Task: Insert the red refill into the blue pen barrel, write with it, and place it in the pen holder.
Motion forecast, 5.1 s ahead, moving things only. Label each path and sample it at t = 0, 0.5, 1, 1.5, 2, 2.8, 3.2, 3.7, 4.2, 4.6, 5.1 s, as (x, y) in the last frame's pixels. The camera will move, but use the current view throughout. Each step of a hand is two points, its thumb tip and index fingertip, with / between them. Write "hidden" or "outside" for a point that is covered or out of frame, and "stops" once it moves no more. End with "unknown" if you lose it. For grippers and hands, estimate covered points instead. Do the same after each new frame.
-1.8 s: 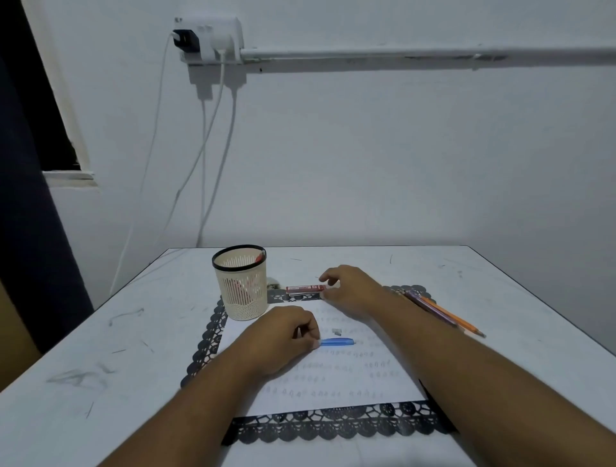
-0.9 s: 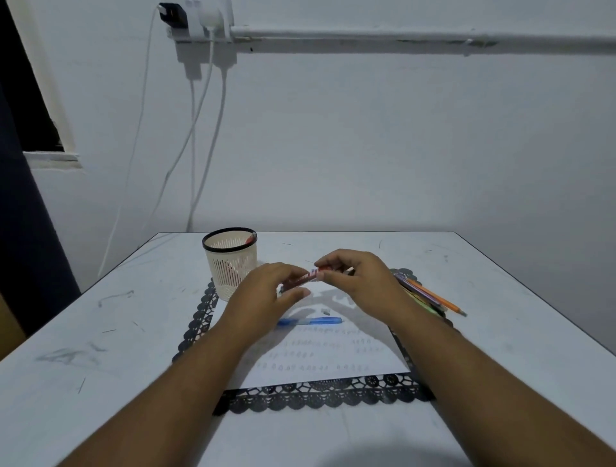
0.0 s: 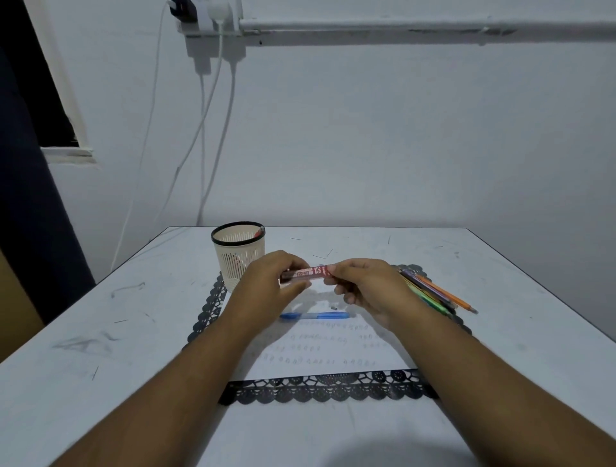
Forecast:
red and clear refill case: (307, 273) (307, 260) (304, 258) (310, 268) (313, 273) (313, 276) (313, 276) (313, 277) (306, 261) (301, 254) (300, 255)
left hand: (308, 281)/(308, 267) (311, 264)/(309, 252) (305, 262)/(300, 248) (311, 281)/(311, 265) (314, 289)/(315, 271) (311, 292)/(312, 275) (311, 292)/(312, 276) (312, 292)/(313, 277) (311, 265)/(306, 246) (308, 257)/(304, 248) (307, 260)/(298, 247)
right hand: (332, 271)/(328, 273) (315, 275)/(304, 277) (319, 277)/(312, 278) (330, 258)/(327, 258) (334, 260)/(332, 256) (331, 258)/(334, 259) (331, 261)/(330, 256) (326, 267)/(326, 264) (319, 275)/(312, 275) (319, 265)/(307, 271) (319, 273)/(310, 275)

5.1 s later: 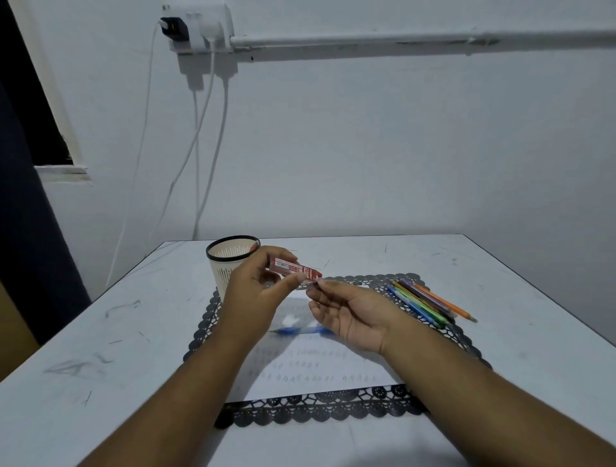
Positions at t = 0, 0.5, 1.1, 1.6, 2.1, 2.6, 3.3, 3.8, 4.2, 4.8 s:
red and clear refill case: (295, 270) (306, 283) (308, 285) (309, 285) stops
left hand: (303, 274)/(294, 261) (311, 294)/(308, 270) (314, 296)/(311, 275) (316, 297)/(313, 277) (316, 296)/(314, 278) (316, 298)/(315, 279) (317, 298)/(316, 279) (318, 301)/(317, 282) (316, 299)/(315, 281) (319, 302)/(317, 287)
right hand: (315, 287)/(307, 288) (329, 269)/(324, 269) (334, 263)/(329, 265) (337, 264)/(333, 263) (337, 266)/(332, 263) (335, 263)/(335, 262) (335, 260)/(334, 260) (333, 259)/(335, 263) (330, 265)/(329, 262) (330, 262)/(337, 260)

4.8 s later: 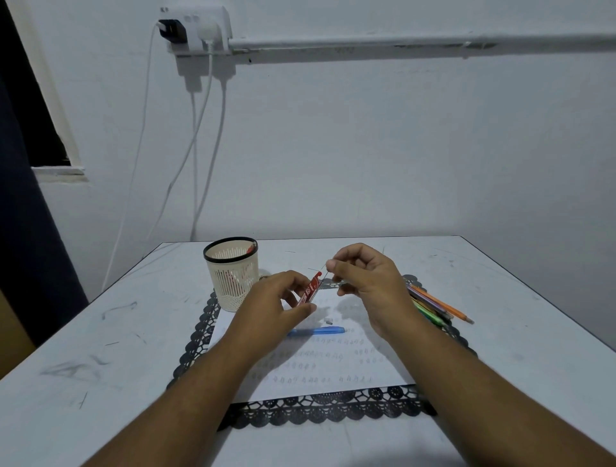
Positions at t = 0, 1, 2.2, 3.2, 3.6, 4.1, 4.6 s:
red and clear refill case: (310, 289) (302, 286) (291, 300) hidden hidden hidden hidden
blue pen barrel: (313, 331) (313, 331) (313, 331) (314, 298) (314, 293) stops
left hand: (315, 304)/(314, 289) (309, 289)/(316, 262) (289, 302)/(298, 289) (304, 304)/(308, 306) (305, 300)/(307, 300) stops
right hand: (327, 264)/(333, 262) (368, 246)/(367, 246) (346, 269)/(347, 262) (360, 251)/(362, 247) (354, 250)/(355, 249) (351, 257)/(349, 259) (350, 256)/(348, 257)

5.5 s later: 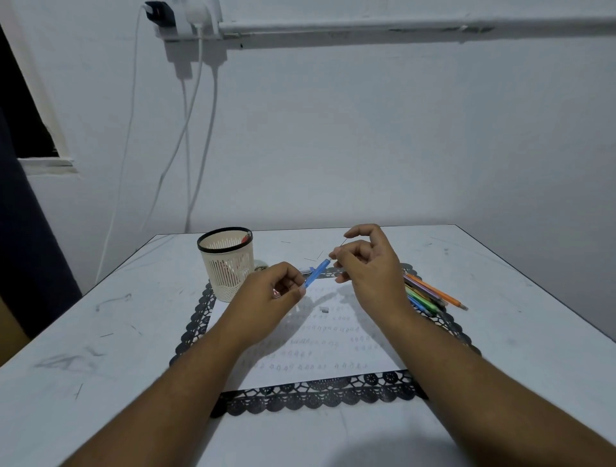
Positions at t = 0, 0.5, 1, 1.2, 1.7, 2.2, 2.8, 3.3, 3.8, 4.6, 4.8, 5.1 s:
small pen end plug: (322, 309) (322, 309) hidden hidden hidden (327, 274) (327, 271) stops
small grey pen end cap: (326, 311) (326, 311) (326, 311) (326, 311) (326, 311) (326, 311) (326, 311) (326, 311) (326, 311) (329, 271) (331, 266) (330, 265)
right hand: (339, 248)/(346, 237) (335, 252)/(329, 256) (323, 300)/(325, 302) (323, 309)/(324, 313) (326, 308)/(332, 310) (338, 277)/(328, 279) (331, 264)/(328, 264) (330, 262)/(327, 266) (330, 284)/(325, 282) (335, 273)/(328, 275) (336, 267)/(330, 264) (333, 265)/(328, 264)

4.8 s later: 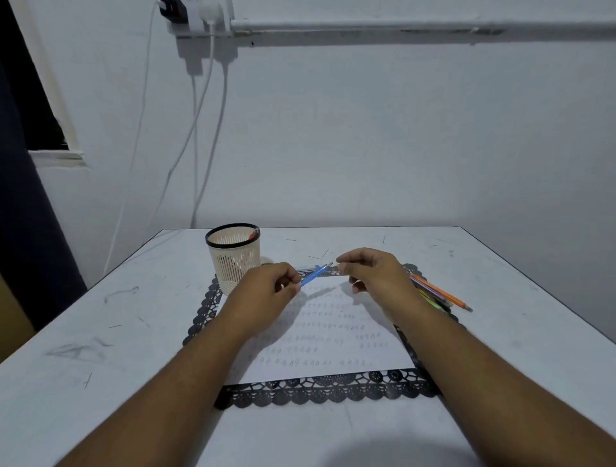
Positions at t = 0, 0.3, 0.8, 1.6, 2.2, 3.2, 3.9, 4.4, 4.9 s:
blue pen barrel: (308, 279) (309, 280) (310, 281) (315, 276) (330, 272) (332, 281) (336, 278) (335, 278) (338, 265)
small grey pen end cap: (338, 264) (337, 262) (336, 266) (337, 263) (347, 238) (370, 243) (377, 239) (375, 240) (368, 232)
left hand: (299, 284)/(302, 285) (300, 285)/(303, 286) (302, 284)/(306, 285) (305, 283)/(308, 282) (319, 303)/(317, 306) (319, 301)/(319, 304) (317, 296)/(320, 298) (319, 297)/(320, 299) (314, 291)/(315, 294)
right hand: (342, 265)/(337, 262) (340, 262)/(335, 261) (343, 259)/(337, 264) (329, 263)/(325, 268) (346, 241)/(331, 241) (366, 237)/(363, 262) (370, 236)/(371, 258) (368, 236)/(371, 259) (363, 228)/(349, 250)

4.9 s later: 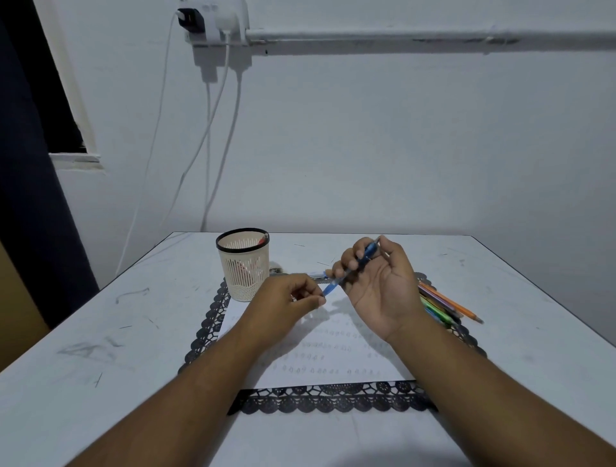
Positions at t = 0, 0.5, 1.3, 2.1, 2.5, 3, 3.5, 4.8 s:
blue pen barrel: (347, 272) (343, 285) (342, 287) (342, 287) (342, 289) stops
left hand: (322, 299)/(323, 302) (328, 302)/(330, 303) (328, 303)/(328, 305) (329, 303)/(330, 305) (330, 305)/(330, 307) stops
right hand: (373, 236)/(359, 259) (384, 241)/(375, 268) (383, 244)/(379, 268) (383, 243)/(382, 268) (382, 243)/(381, 269) stops

